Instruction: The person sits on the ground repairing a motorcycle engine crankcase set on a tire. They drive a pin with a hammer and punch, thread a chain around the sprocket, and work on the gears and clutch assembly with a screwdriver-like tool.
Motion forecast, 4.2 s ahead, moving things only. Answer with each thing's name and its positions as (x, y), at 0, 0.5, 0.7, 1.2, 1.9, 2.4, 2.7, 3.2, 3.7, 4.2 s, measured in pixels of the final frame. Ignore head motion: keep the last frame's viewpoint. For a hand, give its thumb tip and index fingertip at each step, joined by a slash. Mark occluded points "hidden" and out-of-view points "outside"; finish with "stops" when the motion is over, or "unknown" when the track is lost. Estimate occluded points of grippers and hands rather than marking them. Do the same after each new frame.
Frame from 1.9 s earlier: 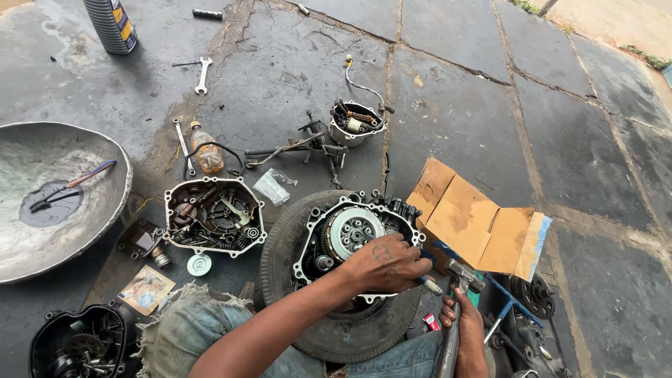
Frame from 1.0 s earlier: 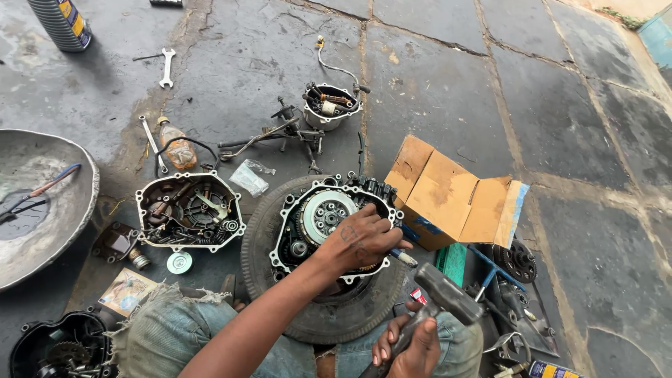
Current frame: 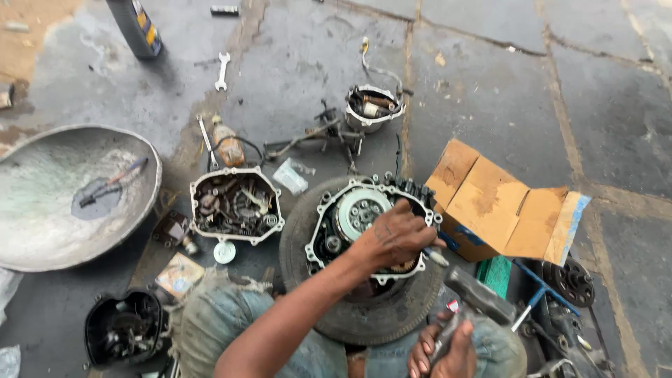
steel hammer: (469, 307) (515, 331) (502, 321) (503, 269) (511, 283) (541, 295) (491, 256) (652, 315) (562, 294) (518, 243)
blue metal punch: (429, 253) (446, 246) (449, 237) (442, 233) (439, 233) (441, 227) (439, 226) (439, 225) (440, 229) (431, 213)
left hand: (441, 246)/(417, 239) (440, 244)/(449, 236) (426, 238)/(453, 223) (417, 233)/(439, 222) (421, 231)/(437, 222) (422, 227)/(439, 212) (417, 227)/(436, 210) (418, 224)/(433, 210) (418, 229)/(440, 212) (418, 219)/(438, 193)
right hand: (469, 326)/(437, 315) (512, 335)/(482, 318) (506, 328)/(476, 311) (508, 286)/(466, 282) (523, 299)/(485, 296) (540, 322)/(527, 308) (500, 288)/(510, 261) (652, 336)/(617, 314) (560, 321)/(560, 289) (519, 276)/(530, 245)

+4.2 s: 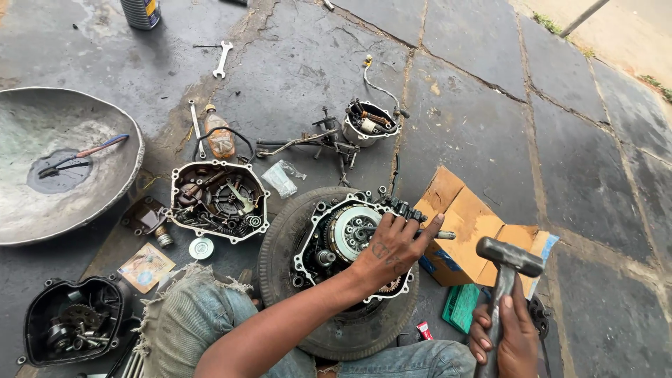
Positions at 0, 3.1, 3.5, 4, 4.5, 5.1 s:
steel hammer: (507, 269) (447, 303) hidden hidden hidden hidden
blue metal punch: (430, 233) (424, 256) (429, 272) (443, 335) (342, 194) (338, 197)
left hand: (417, 238)/(439, 214) (437, 259)/(409, 257) (438, 259)/(410, 257) (459, 323)/(423, 307) (353, 211)/(344, 196) (352, 231)/(340, 211)
right hand: (507, 301)/(517, 271) (437, 345)/(457, 325) (444, 338)/(464, 315) unknown

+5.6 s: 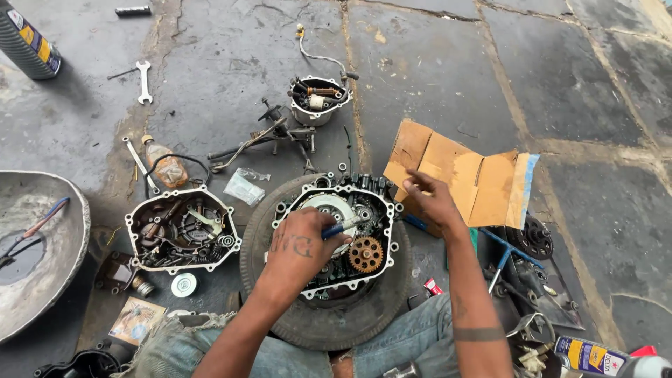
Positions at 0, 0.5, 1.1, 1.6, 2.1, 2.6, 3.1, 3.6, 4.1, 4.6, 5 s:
blue metal punch: (333, 230) (326, 230) (327, 229) (333, 226) (322, 233) (340, 233) (336, 188) (348, 182) (308, 180) (304, 200) (305, 205)
timing chain: hidden (376, 180) (395, 162) (377, 175) (393, 179) (376, 184) (360, 174) (365, 168) (354, 169) (361, 177) (366, 174)
engine crankcase with clutch and gears: (336, 239) (336, 239) (336, 239) (336, 239) (319, 235) (318, 234) (284, 224) (286, 218) (300, 225) (315, 234) (313, 237)
left hand: (348, 238)/(334, 225) (344, 236)/(332, 226) (348, 234)/(332, 226) (349, 234)/(336, 222) (338, 247)/(324, 224) (346, 235)/(332, 220) (335, 201)/(319, 186) (339, 183)/(331, 181) (331, 235)/(294, 173) (341, 226)/(282, 192) (328, 249)/(303, 191)
right hand: (408, 184)/(406, 173) (388, 181)/(380, 180) (411, 137)/(417, 126) (383, 180)/(386, 176) (414, 153)/(405, 158) (379, 194)/(374, 166) (372, 182)/(367, 173) (374, 162)/(368, 157) (364, 168)/(359, 164) (367, 174)/(364, 169) (379, 168)/(377, 162)

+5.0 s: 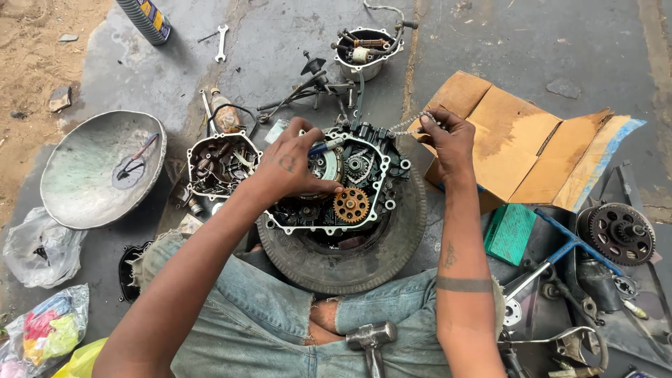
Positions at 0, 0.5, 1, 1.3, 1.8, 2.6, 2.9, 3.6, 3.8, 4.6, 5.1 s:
blue metal punch: (318, 149) (307, 133) (301, 131) (302, 137) (302, 141) (306, 140) (310, 143) (311, 144) (312, 145) (309, 148) (307, 150)
timing chain: (406, 126) (399, 118) (407, 116) (421, 137) (394, 123) (365, 119) (404, 112) (416, 107) (418, 104) (427, 107) (415, 89)
left hand: (337, 194)/(321, 137) (340, 147)/(289, 136) (338, 177)/(296, 126) (339, 182)/(298, 128) (339, 182)/(297, 130) (341, 175)/(294, 139) (347, 166)/(294, 141) (348, 169)/(295, 138) (348, 169)/(296, 138) (348, 171)/(295, 137) (345, 181)/(303, 133)
right hand: (420, 119)/(422, 113) (403, 114)/(399, 105) (415, 103)/(418, 92) (510, 57)/(509, 52) (405, 128)/(396, 126) (374, 123)/(371, 116) (409, 120)/(412, 108) (438, 100)/(439, 93) (450, 104)/(451, 82) (469, 92)/(462, 86) (445, 54)/(445, 40)

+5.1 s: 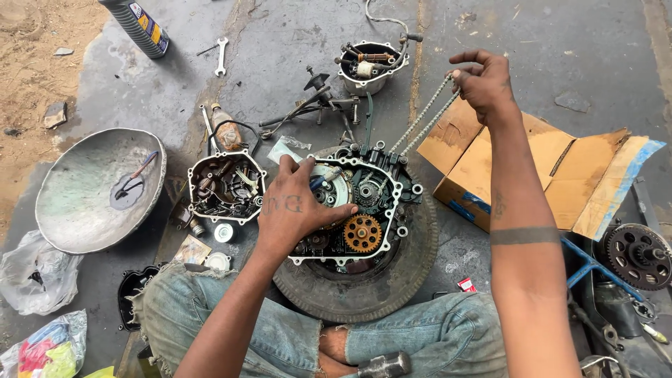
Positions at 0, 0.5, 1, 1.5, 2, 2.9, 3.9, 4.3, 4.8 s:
blue metal punch: (315, 182) (318, 185) (315, 190) hidden hidden (333, 198) (390, 249) (407, 255) (480, 261)
timing chain: (426, 116) (444, 140) (423, 211) (417, 231) (422, 224) (409, 217) stops
left hand: (355, 215)/(310, 163) (356, 214)/(312, 165) (352, 215)/(309, 168) (347, 225)/(304, 169) (346, 226)/(302, 172) (340, 205)/(329, 184) (401, 264)/(415, 251) (411, 278)/(425, 272) (337, 237)/(342, 205)
right hand: (455, 76)/(455, 61) (489, 124)/(495, 108) (431, 236)/(429, 238) (418, 237)/(419, 242) (424, 232)/(425, 236) (479, 223)/(466, 228) (489, 227)/(491, 225) (487, 304)/(473, 272) (538, 283)/(525, 272)

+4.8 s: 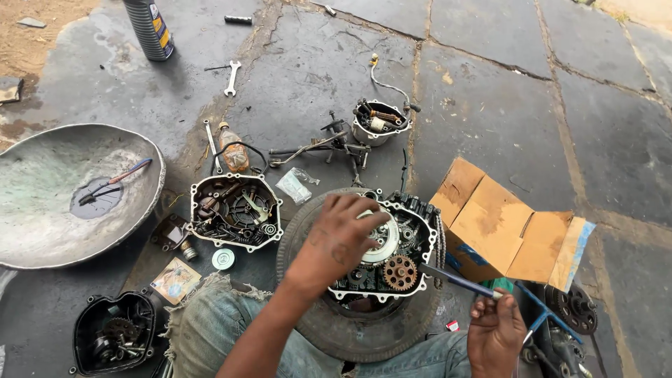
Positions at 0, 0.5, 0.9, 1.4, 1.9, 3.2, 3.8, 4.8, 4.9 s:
timing chain: (441, 239) (441, 239) (453, 231) (472, 227) (471, 229) (470, 232) (468, 237) stops
left hand: (377, 248)/(390, 220) (356, 259)/(378, 212) (354, 254)/(373, 206) (353, 247)/(362, 201) (363, 235)/(346, 200) (311, 233)/(332, 191) (324, 243)/(319, 189) (329, 245)/(326, 196) (321, 242)/(317, 200)
right hand: (508, 301)/(497, 293) (455, 232)/(449, 233) (442, 250)/(436, 248) (488, 235)/(469, 236) (486, 235)/(466, 237) (480, 241)/(460, 244) (476, 240)/(458, 245) (470, 239)/(453, 246) (467, 240)/(451, 248)

